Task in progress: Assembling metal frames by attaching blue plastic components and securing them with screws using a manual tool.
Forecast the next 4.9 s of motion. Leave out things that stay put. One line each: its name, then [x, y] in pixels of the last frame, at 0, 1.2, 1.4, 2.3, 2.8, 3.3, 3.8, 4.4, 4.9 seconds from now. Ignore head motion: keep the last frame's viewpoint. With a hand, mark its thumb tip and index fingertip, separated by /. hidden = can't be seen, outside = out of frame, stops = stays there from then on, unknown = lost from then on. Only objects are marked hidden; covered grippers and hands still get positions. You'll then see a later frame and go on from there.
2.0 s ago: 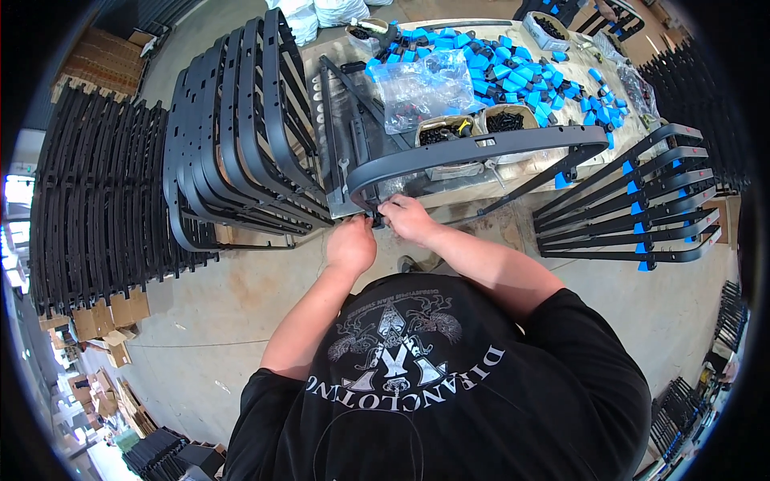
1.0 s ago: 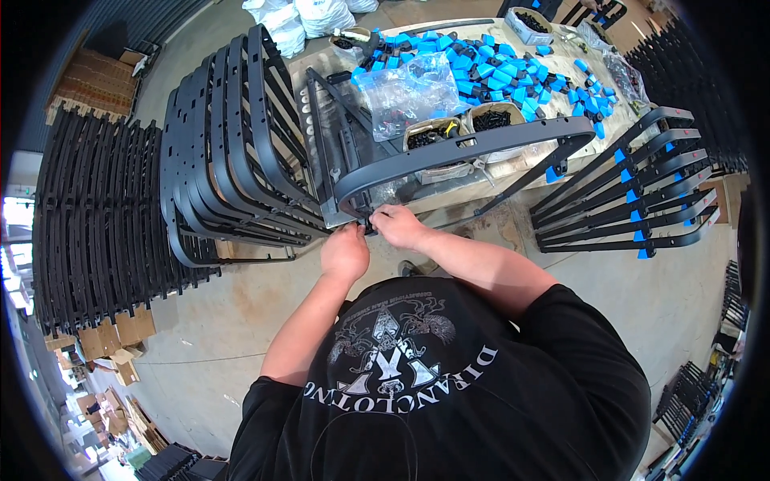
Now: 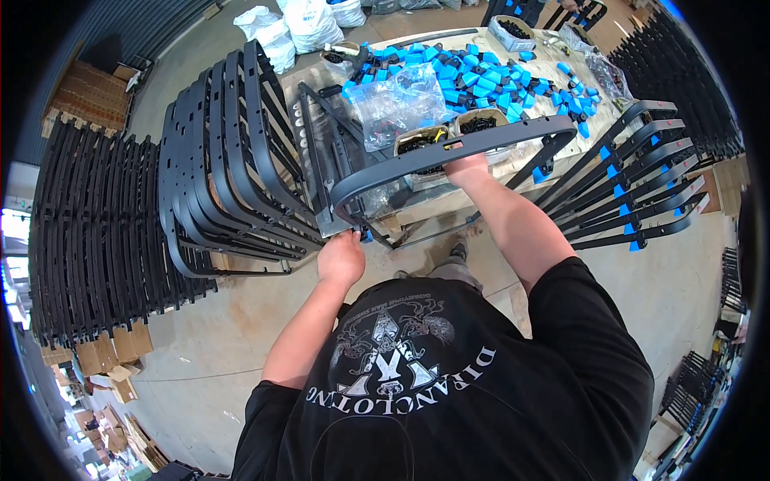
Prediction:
silver ratchet wrench: hidden [436, 213] [428, 214] [478, 253] [434, 255] [376, 256] [383, 263] [380, 266] [378, 269]
yellow and black T-handle hex key: [438, 136] [364, 250] [326, 261] [338, 240] [346, 234] [342, 240] stops
left hand: [357, 235]/[351, 242] [357, 263]/[349, 252] [324, 260]/[318, 254] [343, 232]/[333, 235] [345, 233]/[340, 226] [348, 230]/[346, 233] stops
right hand: [452, 155]/[452, 146] [445, 235]/[440, 223] [422, 232]/[422, 229] [470, 265]/[474, 263] [426, 266]/[432, 259] [371, 253]/[377, 251] [367, 249]/[372, 245] [369, 252]/[375, 251] [368, 256]/[373, 261]

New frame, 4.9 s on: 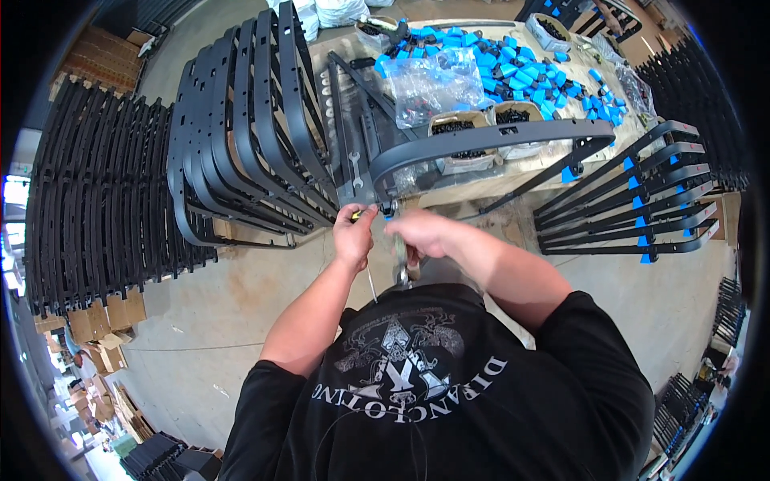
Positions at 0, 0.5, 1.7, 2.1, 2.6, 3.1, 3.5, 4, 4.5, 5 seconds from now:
silver ratchet wrench: [401, 250] [405, 222] [405, 246] [405, 246] [401, 219] [405, 237] [400, 238] [405, 239] stops
left hand: [373, 207]/[365, 210] [374, 210]/[367, 214] [374, 207]/[366, 210] [375, 208]/[368, 212] [373, 207]/[367, 210] [372, 208]/[366, 212] [378, 250]/[368, 243] [384, 241]/[373, 239] [387, 244]/[381, 245] [385, 227]/[372, 227]
right hand: [392, 236]/[395, 241] [399, 232]/[408, 231] [391, 241]/[398, 242] [393, 240]/[404, 233] [395, 239]/[407, 229] [398, 247]/[409, 226] [392, 261]/[406, 245] [389, 262]/[410, 245] [392, 252]/[398, 251] [382, 258]/[395, 254]

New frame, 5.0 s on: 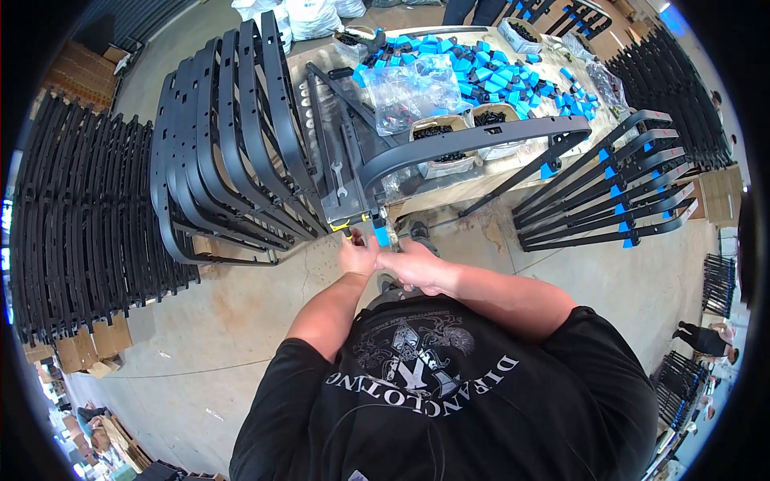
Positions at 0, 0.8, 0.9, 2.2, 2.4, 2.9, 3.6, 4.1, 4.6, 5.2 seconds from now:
silver ratchet wrench: [397, 249] [493, 226] [496, 225] [525, 190] [536, 199] [551, 189] [547, 202] [548, 191] [538, 198] [542, 167]
yellow and black T-handle hex key: [345, 227] [315, 243] [318, 246] [568, 165] [558, 162] [553, 162] [559, 163] [551, 162] [553, 160] [560, 164]
left hand: [372, 235]/[359, 236] [334, 237]/[329, 237] [334, 244]/[329, 242] [539, 178]/[521, 167] [547, 181]/[530, 171] [556, 176]/[550, 178] [552, 191]/[546, 185] [556, 178]/[553, 186] [545, 193]/[540, 192] [559, 185]/[557, 192]
right hand: [376, 263]/[387, 259] [487, 245]/[485, 243] [489, 243]/[487, 240] [568, 168]/[563, 165] [560, 161]/[553, 161] [555, 156]/[546, 162] [560, 153]/[560, 170] [556, 159]/[548, 168] [557, 154]/[553, 162] [551, 163]/[555, 168]

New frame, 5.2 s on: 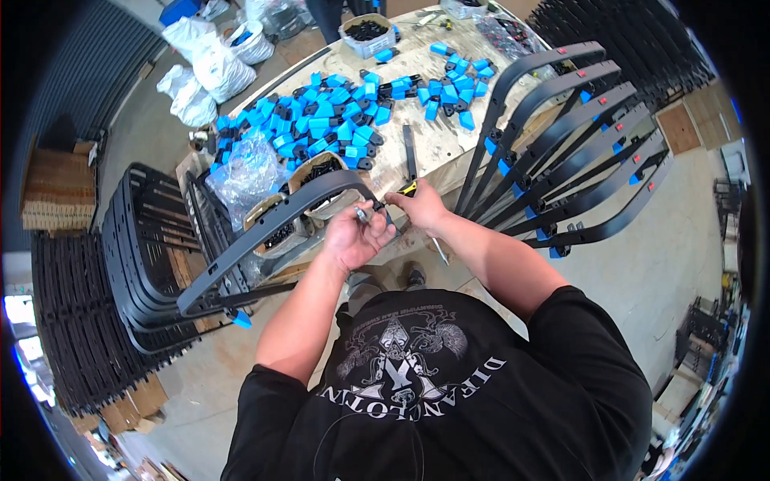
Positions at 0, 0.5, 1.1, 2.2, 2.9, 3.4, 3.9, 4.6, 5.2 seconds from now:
silver ratchet wrench: [363, 216] [386, 239] [388, 238] [392, 243] [357, 259] [353, 257] [355, 254] [392, 244] [388, 238]
left hand: [392, 228]/[397, 234] [395, 238]/[386, 234] [392, 228]/[393, 231] [399, 234]/[392, 241] [365, 248]/[366, 252] [361, 249]/[362, 254] [363, 249]/[362, 252] [401, 235]/[400, 242] [403, 240]/[390, 239]
right hand: [387, 198]/[410, 194] [386, 198]/[409, 190] [388, 200]/[413, 188] [399, 220]/[412, 213] [405, 203]/[409, 200] [405, 192]/[412, 200] [401, 187]/[410, 214] [400, 185]/[407, 199] [399, 186]/[410, 200]

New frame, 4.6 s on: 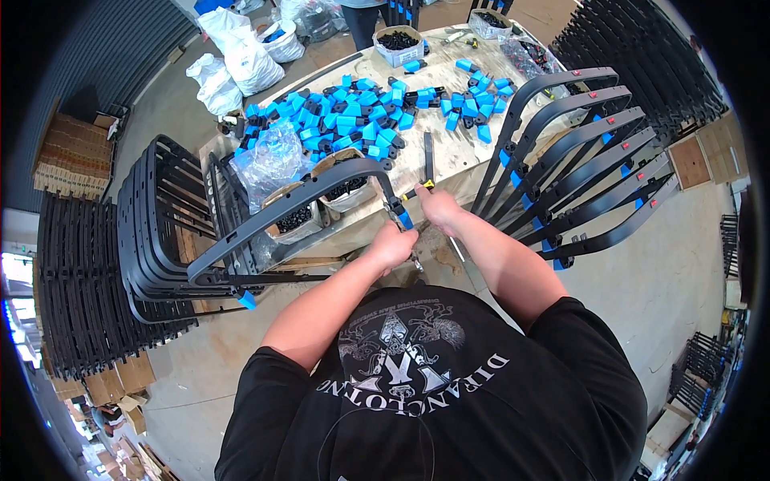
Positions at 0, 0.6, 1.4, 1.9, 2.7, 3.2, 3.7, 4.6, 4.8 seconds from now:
black U-shaped metal frame with blue fittings: [276, 210] [276, 210] [276, 210] [276, 210] [276, 210] [291, 219] [297, 220] [307, 224] [311, 228]
silver ratchet wrench: [404, 240] [400, 235] [398, 242] [329, 251] [246, 234] stops
yellow and black T-handle hex key: [423, 188] [422, 188] [411, 219] [335, 249] [236, 236] stops
left hand: [413, 232]/[411, 239] [415, 238]/[402, 237] [401, 255]/[391, 241] [341, 292]/[337, 279] [269, 336]/[269, 332] [257, 285]/[253, 284] [253, 299]/[253, 302] [269, 306]/[254, 291] [271, 304]/[257, 291]
right hand: [417, 186]/[422, 201] [416, 187]/[425, 203] [405, 233]/[405, 225] [331, 260]/[339, 248] [270, 265]/[268, 248] [401, 217]/[420, 205] [395, 227]/[419, 232] [403, 222]/[409, 201] [408, 227]/[411, 200]

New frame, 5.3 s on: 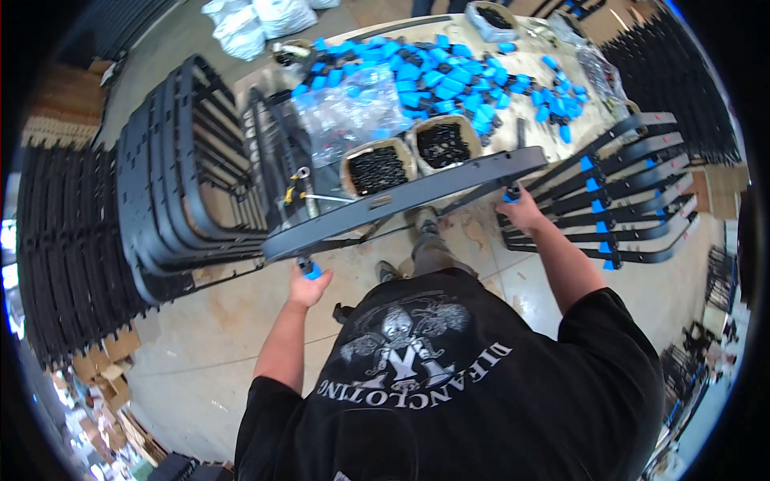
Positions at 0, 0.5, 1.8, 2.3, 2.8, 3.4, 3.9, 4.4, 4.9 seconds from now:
black U-shaped metal frame with blue fittings: [407, 195] [404, 204] [381, 192] [391, 194] [382, 206] [392, 212] stops
clear plastic bag of small parts: [350, 112] [350, 112] [350, 112] [350, 112] [350, 112] [359, 118] [340, 136] [337, 132] [358, 129]
left hand: [331, 273]/[311, 253] [323, 276]/[307, 255] [342, 259]/[313, 236] [330, 243]/[314, 236] [300, 240]/[272, 220] [344, 121]/[352, 106] [330, 134]/[332, 133] [337, 146]/[338, 143] [348, 115]/[351, 102]
right hand: [499, 208]/[502, 187] [487, 196]/[492, 184] [420, 211]/[413, 180] [424, 209]/[416, 178] [407, 187]/[401, 154] [384, 87]/[389, 83] [393, 98]/[398, 91] stops

